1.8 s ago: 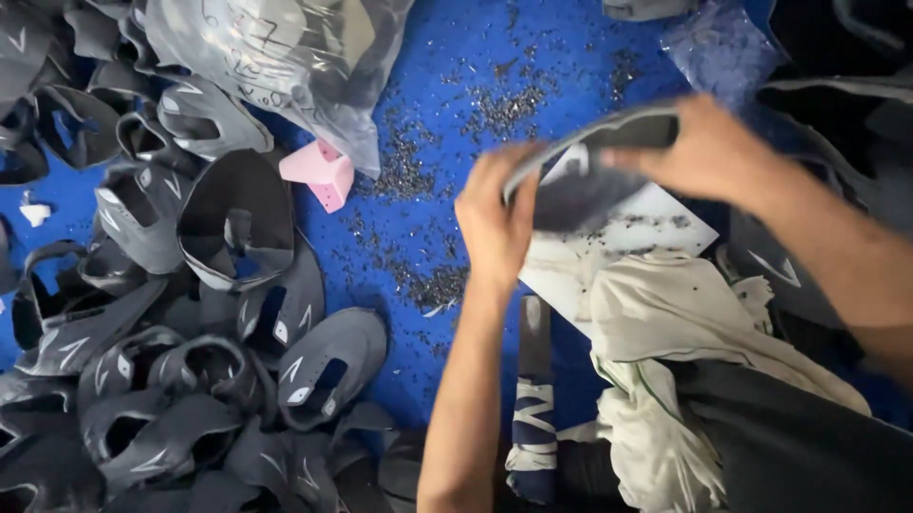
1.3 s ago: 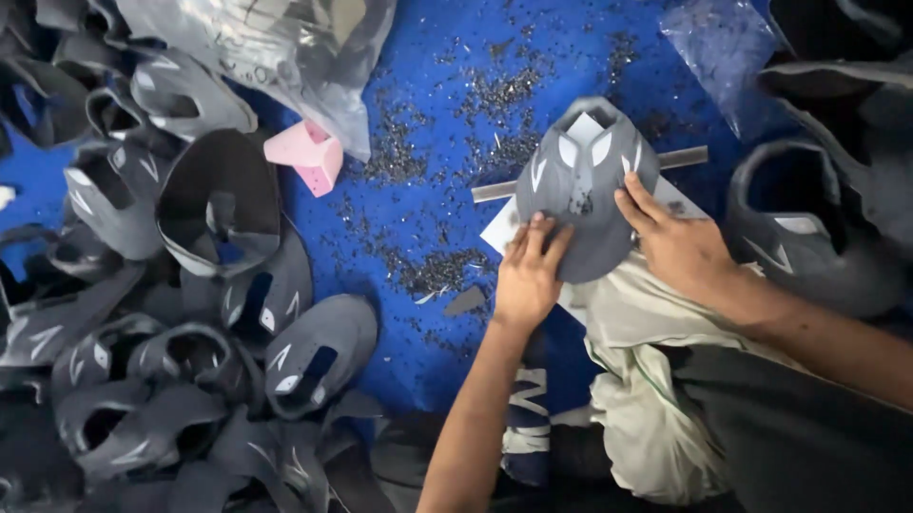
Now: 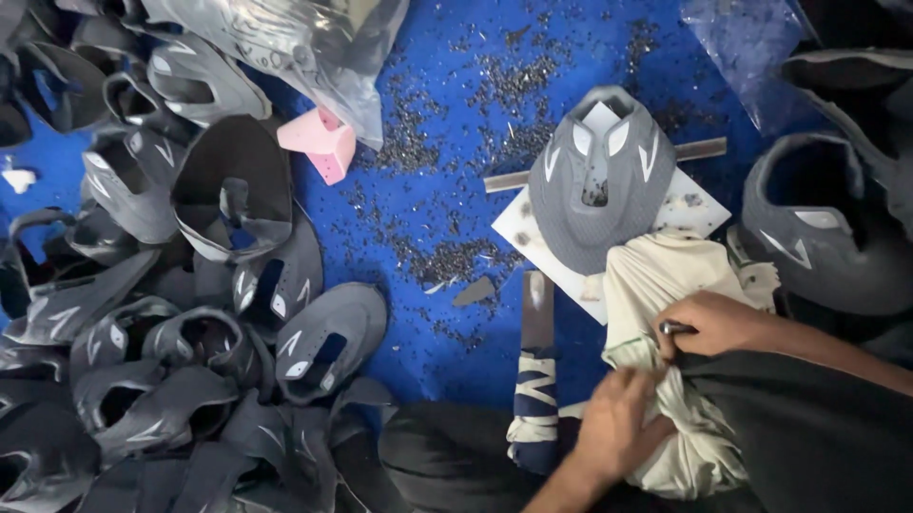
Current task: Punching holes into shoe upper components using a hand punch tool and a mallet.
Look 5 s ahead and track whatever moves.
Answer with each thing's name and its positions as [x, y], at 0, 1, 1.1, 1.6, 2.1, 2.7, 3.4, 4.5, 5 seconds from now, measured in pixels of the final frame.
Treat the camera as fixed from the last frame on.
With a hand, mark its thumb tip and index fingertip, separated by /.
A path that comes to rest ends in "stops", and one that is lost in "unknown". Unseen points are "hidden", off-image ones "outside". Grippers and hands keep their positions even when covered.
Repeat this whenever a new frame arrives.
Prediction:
flat metal bar mallet with wrapped handle: [535, 370] [535, 370] [535, 370] [535, 370] [535, 370] [538, 371] [583, 275] [552, 290] [580, 263]
small metal hole punch: [676, 329] [708, 315] [706, 305] [696, 248] [682, 171] [604, 170] hidden [616, 134] [609, 175]
left hand: [666, 410]/[657, 373] [692, 349]/[707, 333] [699, 336]/[710, 318] [718, 352]/[738, 345] [593, 354]/[588, 320] [565, 408]/[525, 371] [599, 328]/[567, 311] [584, 332]/[554, 328] [601, 312]/[567, 299]
right hand: [678, 344]/[663, 343] [703, 320]/[701, 323] [708, 312]/[697, 316] [735, 286]/[721, 297] [666, 190]/[651, 187] [599, 180]/[594, 182] [604, 203]/[587, 190] [613, 132]/[600, 144] [604, 175]/[590, 172]

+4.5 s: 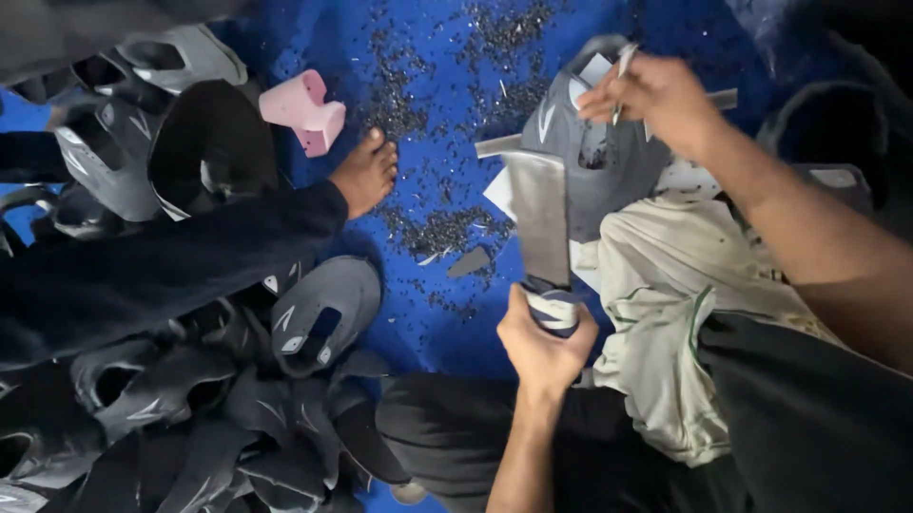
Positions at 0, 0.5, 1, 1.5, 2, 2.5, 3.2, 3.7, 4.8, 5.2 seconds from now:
flat metal bar mallet with wrapped handle: [546, 264] [579, 231] [531, 341] [535, 265] [560, 232] [486, 311] [441, 328] [530, 250] [540, 246] [480, 402]
small metal hole punch: [621, 78] [611, 127] [615, 103] [631, 50] [646, 48] [569, 115] [585, 107] [592, 80] [611, 40] [591, 71]
left hand: [582, 300]/[551, 295] [600, 276]/[565, 264] [595, 276]/[557, 259] [585, 300]/[545, 298] [589, 265]/[555, 252] [559, 331]/[518, 320] [562, 323]/[504, 307] [568, 289]/[529, 281] [574, 280]/[544, 267] [567, 294]/[513, 293]
right hand: [617, 77]/[602, 91] [606, 127]/[591, 124] [608, 109]/[596, 101] [620, 48]/[615, 57] [635, 42]/[625, 50] [560, 123]/[553, 128] [576, 101]/[572, 107] [576, 89]/[573, 97] [599, 46]/[593, 57] [583, 75]/[575, 79]

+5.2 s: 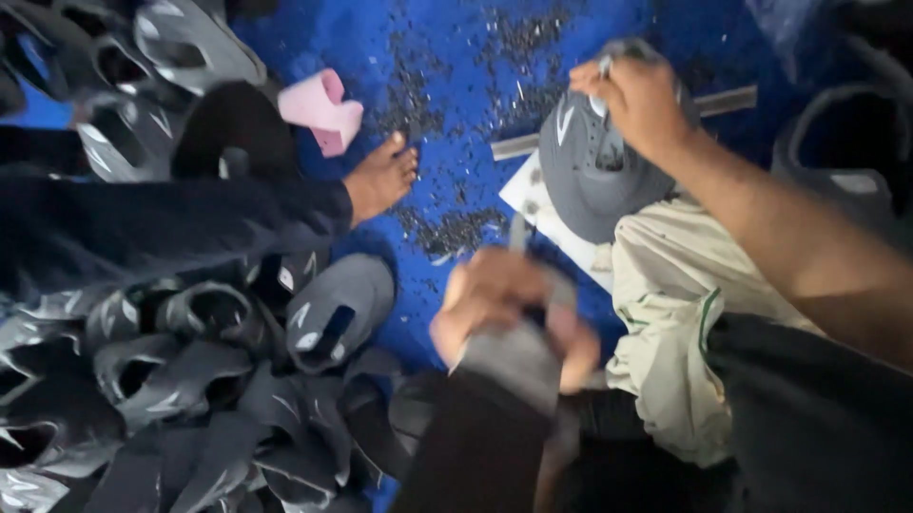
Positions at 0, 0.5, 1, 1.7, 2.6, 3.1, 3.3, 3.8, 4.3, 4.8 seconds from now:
gray shoe upper with white markings: [613, 143] [613, 143] [259, 181] hidden hidden hidden hidden hidden hidden hidden
gray shoe upper with white markings: hidden hidden outside [584, 153] [605, 147] [612, 143] [613, 133] stops
flat metal bar mallet with wrapped handle: [492, 399] [547, 358] [547, 358] [547, 358] [547, 358] [547, 358] [547, 358] [556, 341] [594, 248] [485, 287]
small metal hole punch: [605, 74] [733, 39] outside [711, 133] hidden hidden [666, 118] [625, 125] [619, 169] [629, 108]
left hand: [579, 294]/[526, 293] [545, 357]/[516, 339] [457, 209]/[431, 179] [521, 187]/[509, 171] [578, 249]/[594, 205] [596, 267]/[610, 226] [588, 313]/[559, 265] [582, 382]/[538, 339] [607, 291]/[579, 287] [586, 332]/[541, 323]
right hand: [597, 78]/[589, 81] [707, 52]/[697, 42] [691, 13]/outside [656, 161]/[721, 109] [669, 211]/[639, 170] [669, 189]/[649, 163] [650, 123]/[636, 114] [613, 136]/[612, 138] [622, 172]/[594, 153] [618, 114]/[610, 121]

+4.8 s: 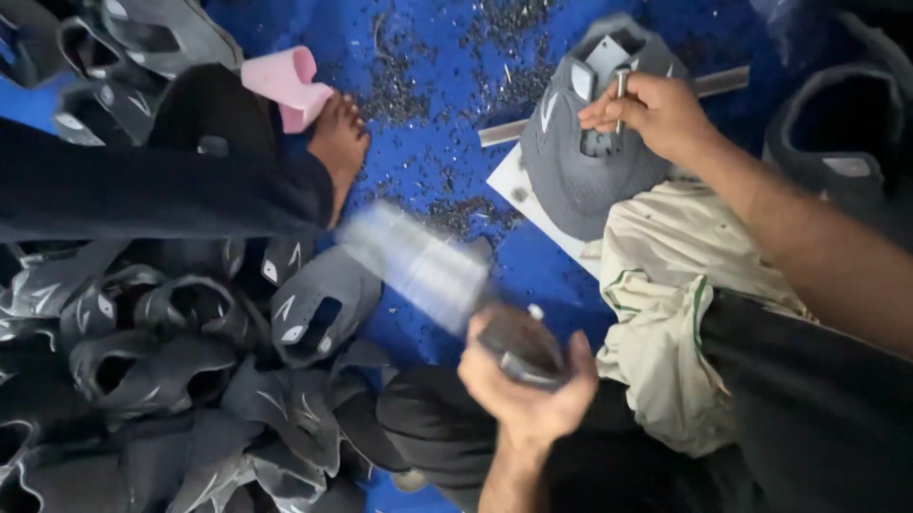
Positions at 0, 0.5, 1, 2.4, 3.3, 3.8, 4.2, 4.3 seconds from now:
flat metal bar mallet with wrapped handle: [464, 306] [556, 252] [585, 220] [564, 239] [539, 240] [548, 223] [441, 419] [485, 397]
small metal hole punch: [621, 100] [636, 66] [624, 108] [654, 31] [580, 114] [581, 99] [582, 87] [581, 92]
left hand: [576, 336]/[530, 326] [589, 294]/[559, 291] [606, 276]/[569, 259] [594, 272]/[562, 254] [568, 279]/[540, 270] [573, 264]/[539, 248] [561, 324]/[502, 321] [556, 288]/[519, 282]
right hand: [608, 106]/[601, 113] [622, 73]/[611, 86] [607, 111]/[594, 106] [643, 18]/[636, 23] [574, 120]/[564, 113] [580, 135]/[567, 131] [573, 83]/[569, 88] [573, 100]/[564, 103]

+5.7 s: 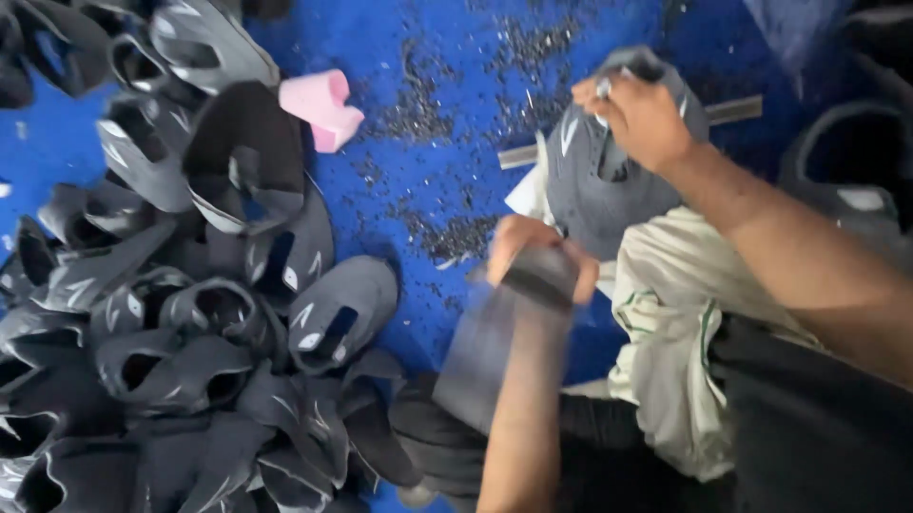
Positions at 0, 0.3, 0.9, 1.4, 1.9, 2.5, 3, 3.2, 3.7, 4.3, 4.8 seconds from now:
gray shoe upper with white markings: [619, 152] [619, 152] [305, 137] [141, 149] stops
gray shoe upper with white markings: hidden hidden hidden [534, 205] [635, 201] [611, 139] [610, 152] [617, 152] [619, 138] stops
flat metal bar mallet with wrapped handle: [514, 321] [553, 359] [554, 361] [554, 361] [554, 361] [554, 361] [554, 361] [554, 361] [547, 352] [611, 232] [470, 423]
small metal hole punch: [603, 93] [716, 16] [666, 140] [630, 230] [646, 178] [665, 117] [665, 222] [683, 177] [632, 124] [636, 110] [639, 98]
left hand: [584, 258]/[554, 237] [575, 384]/[538, 374] [460, 233]/[443, 195] [517, 190]/[505, 172] [585, 205]/[587, 176] [565, 213]/[602, 168] [596, 257]/[618, 219] [604, 269]/[616, 234] [568, 389]/[525, 349] [621, 280]/[583, 261] [602, 361]/[547, 341]
right hand: [590, 101]/[581, 92] [682, 38]/[668, 44] outside [622, 241]/[622, 227] [678, 191]/[668, 146] [689, 165]/[647, 123] [672, 221]/[639, 187] [660, 184]/[642, 164] [622, 124]/[615, 127] [640, 161]/[620, 144] [629, 107]/[620, 116]

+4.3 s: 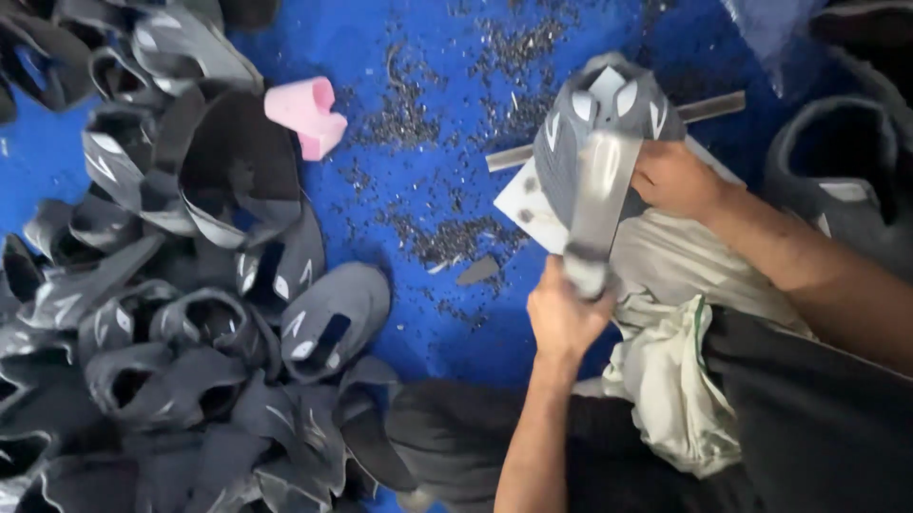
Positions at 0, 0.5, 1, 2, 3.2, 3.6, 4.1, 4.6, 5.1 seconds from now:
flat metal bar mallet with wrapped handle: [595, 235] [455, 421] [537, 258] [580, 245] [521, 277] [480, 414] [404, 376] [493, 251] [523, 236]
small metal hole punch: [615, 118] [618, 107] [622, 89] [615, 119] [589, 106] [573, 134] [582, 109] [583, 87] [593, 67]
left hand: [609, 284]/[570, 266] [587, 359]/[532, 341] [582, 299]/[552, 292] [603, 261]/[571, 242] [563, 313]/[537, 309] [544, 343]/[495, 341] [561, 311]/[508, 307] [562, 286]/[513, 276] [568, 283]/[532, 276]
right hand: [622, 167]/[602, 152] [609, 115]/[601, 125] [619, 83]/[605, 94] [620, 126]/[589, 113] [579, 114]/[568, 117] [566, 143]/[557, 142] [571, 109]/[567, 116] [573, 84]/[570, 93] [584, 59]/[579, 72]

